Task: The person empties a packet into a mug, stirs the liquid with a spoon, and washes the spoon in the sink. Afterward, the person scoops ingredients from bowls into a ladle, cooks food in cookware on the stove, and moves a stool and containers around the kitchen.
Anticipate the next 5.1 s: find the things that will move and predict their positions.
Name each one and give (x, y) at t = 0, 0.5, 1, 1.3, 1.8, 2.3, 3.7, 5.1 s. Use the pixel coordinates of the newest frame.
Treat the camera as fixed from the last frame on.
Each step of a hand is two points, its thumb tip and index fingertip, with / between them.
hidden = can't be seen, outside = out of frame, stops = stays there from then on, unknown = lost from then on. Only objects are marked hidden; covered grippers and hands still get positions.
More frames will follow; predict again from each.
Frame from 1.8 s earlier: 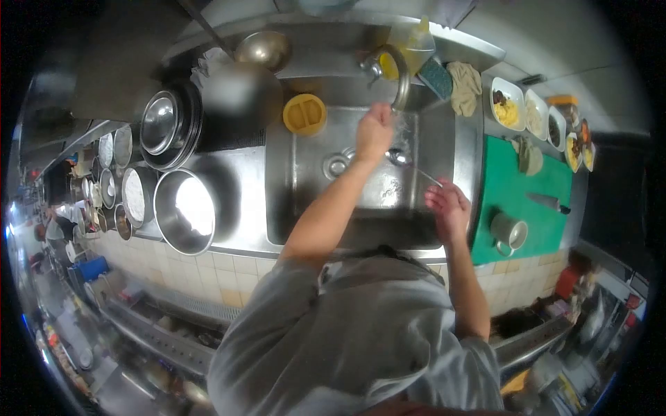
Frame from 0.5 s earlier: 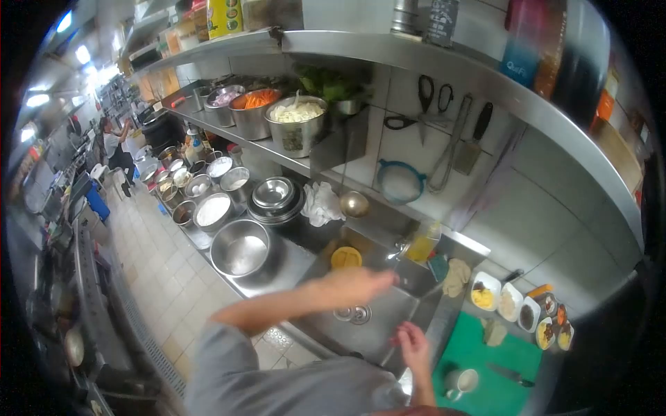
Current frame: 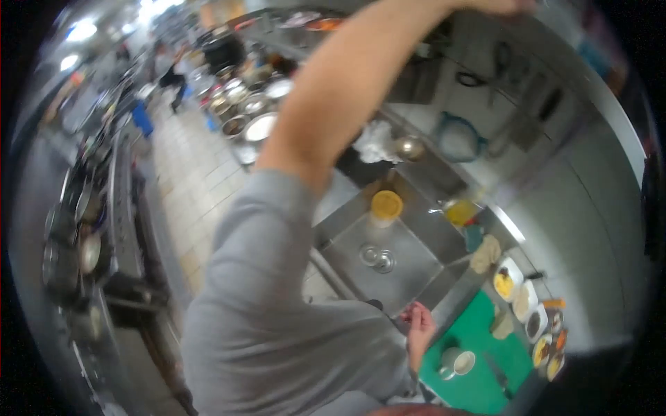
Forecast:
small metal spoon: (396, 315) (382, 330) hidden hidden hidden hidden hidden hidden
left hand: (537, 13)/(520, 1) (544, 48)/(513, 19) (451, 45)/(427, 29) (253, 21)/(250, 22) (166, 298)/(166, 291) (145, 307)/(147, 304) (73, 340)/(74, 343) unknown
right hand: (415, 310)/(412, 305) (405, 319)/(401, 315) (366, 347)/(366, 347) (330, 330)/(330, 328) (255, 258)/(255, 260) (211, 231)/(212, 233) (113, 252)/(117, 255) (99, 292)/(103, 294)

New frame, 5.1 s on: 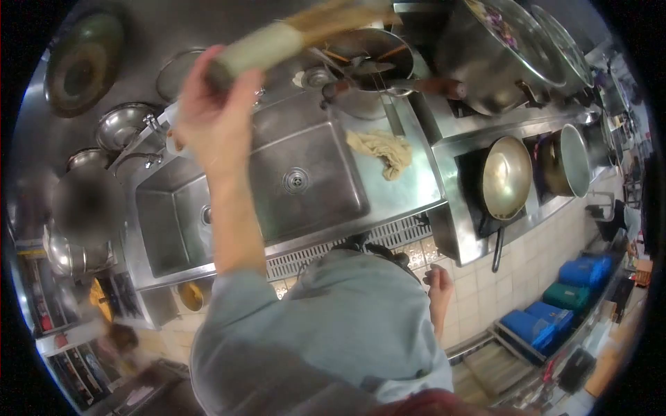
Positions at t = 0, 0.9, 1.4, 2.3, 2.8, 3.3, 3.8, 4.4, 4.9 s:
steel ladle with wooden handle: (411, 85) (411, 85) (411, 85) (427, 49) (419, 38) (461, 121) (414, 159) (549, 296) (523, 327)
bamboo wok brush: (293, 37) (348, 192) (358, 193) hidden hidden hidden hidden hidden hidden
skimmer with wire and steel handle: (390, 110) (390, 110) (390, 110) (348, 79) (359, 92) (372, 93) hidden hidden hidden
left hand: (249, 71)/(218, 51) (356, 210)/(357, 195) (358, 182)/(360, 178) (346, 89)/(360, 90) (366, 116)/(378, 117) (432, 123)/(463, 140) (448, 174)/(447, 166) (520, 334)/(519, 331) (521, 340)/(520, 334)
right hand: (436, 269)/(431, 267) (449, 232)/(447, 226) (447, 154)/(460, 137) (452, 22)/(454, 10) (563, 24)/(491, 2) (512, 210)/(512, 168) (478, 265)/(499, 251) (476, 372)/(478, 366) (492, 398)/(491, 395)

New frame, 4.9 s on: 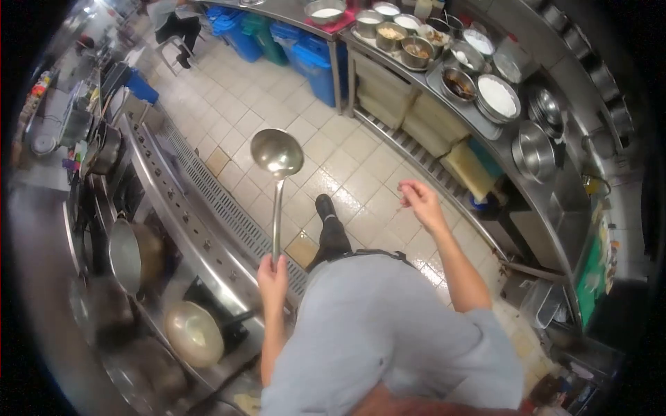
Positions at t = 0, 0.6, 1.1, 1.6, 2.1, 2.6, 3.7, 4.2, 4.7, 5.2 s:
small metal spoon: hidden (371, 58) (388, 46) (389, 24) (401, 23) (398, 21) (382, 10) (380, 18) (364, 4) (377, 18)
steel ladle with wooden handle: (278, 218) (257, 124) (280, 78) (305, 51) (305, 42) (309, 43) (304, 40) stops
left hand: (282, 256)/(279, 256) (235, 135)/(231, 132) (260, 75)/(257, 69) (291, 39)/(287, 36) (293, 27)/(291, 24) (296, 26)/(296, 23) (293, 24)/(293, 21) stops
right hand: (405, 186)/(400, 185) (377, 68)/(384, 58) (394, 50)/(401, 41) (390, 28)/(392, 26) (407, 21)/(404, 25) (403, 22)/(401, 23) (390, 8)/(387, 12) (391, 14)/(387, 18) (378, 1)/(373, 4) (385, 14)/(381, 17)

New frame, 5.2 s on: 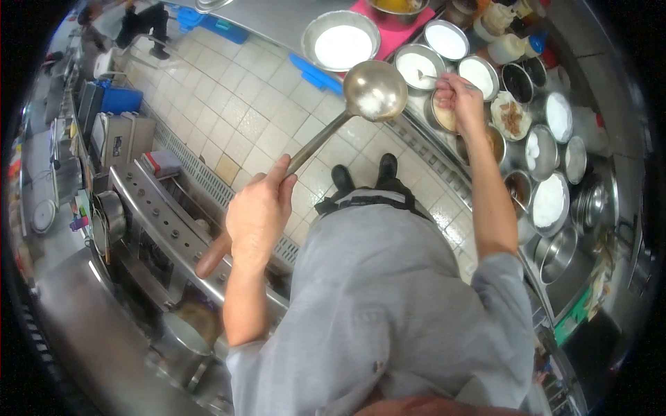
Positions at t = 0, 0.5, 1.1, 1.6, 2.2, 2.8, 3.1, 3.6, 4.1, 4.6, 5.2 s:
small metal spoon: (436, 79) (435, 78) (444, 77) (443, 76) (440, 79) (448, 77) (437, 83) (429, 84) (398, 121) (479, 127) (476, 127)
steel ladle with wooden handle: (310, 149) (311, 144) (304, 150) (307, 152) (307, 151) (304, 152) (305, 152) (304, 150) (300, 149) (325, 147) (336, 145)
left hand: (290, 182)/(284, 161) (292, 175)/(286, 155) (284, 187)/(276, 167) (288, 184)/(282, 166) (289, 183)/(282, 164) (286, 184)/(279, 165) (287, 184)/(280, 165) (286, 181)/(278, 162) (279, 180)/(274, 162) (297, 181)/(291, 160) (307, 176)/(303, 157)
right hand: (452, 78)/(442, 75) (463, 87)/(451, 79) (459, 78)/(452, 74) (463, 85)/(452, 79) (465, 82)/(454, 78) (462, 82)/(455, 78) (452, 80)/(443, 80) (454, 92)/(443, 87) (417, 139)/(411, 124) (495, 141)/(489, 132) (491, 135)/(484, 128)

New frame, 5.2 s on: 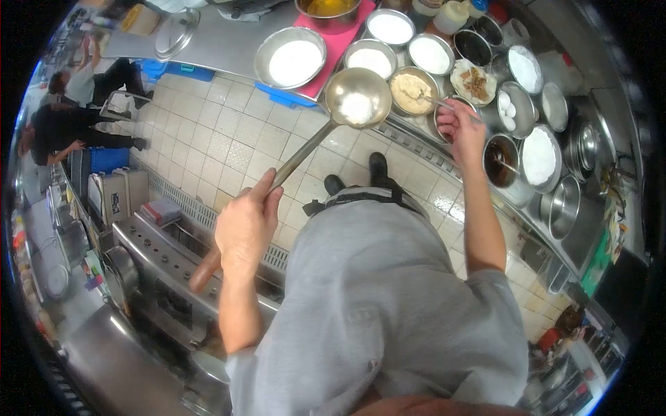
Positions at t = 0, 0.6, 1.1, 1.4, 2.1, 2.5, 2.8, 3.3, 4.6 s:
small metal spoon: (438, 103) (403, 118) (427, 99) (439, 99) (440, 94) (427, 103) (444, 98) (422, 101) (391, 102)
right hand: (455, 106)/(447, 101) (429, 124)/(422, 111) (443, 102)/(436, 97) (461, 103)/(452, 98) (458, 104)/(449, 96) (440, 105)/(431, 102) (463, 107)/(454, 100) (444, 117)/(436, 107) (417, 121)/(408, 107)

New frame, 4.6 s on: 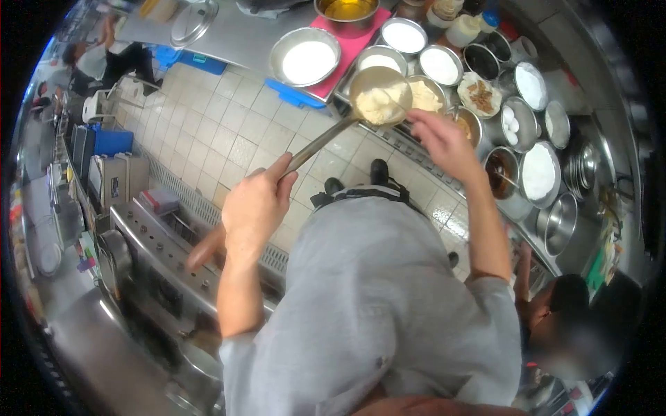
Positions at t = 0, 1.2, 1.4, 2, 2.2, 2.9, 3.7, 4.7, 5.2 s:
small metal spoon: (400, 106) hidden hidden (306, 230) (287, 281) (280, 294) (282, 299) hidden hidden
steel ladle with wooden handle: (312, 149) (273, 243) (275, 299) (241, 395) (238, 391) (229, 383) (236, 395) (263, 398) (276, 376)
left hand: (291, 178)/(285, 159) (287, 273)/(284, 267) (293, 310)/(289, 298) (243, 395)/(241, 389) (241, 390)/(238, 390) (235, 382)/(238, 382) (239, 395)/(241, 392) (269, 396)/(269, 396) (282, 373)/(283, 369)
right hand: (423, 125)/(415, 112) (420, 71)/(407, 57) (367, 86)/(355, 82) (301, 222)/(297, 216) (280, 279)/(276, 270) (270, 293)/(266, 284) (270, 299)/(269, 290) (260, 303)/(258, 297) (254, 315)/(252, 309)

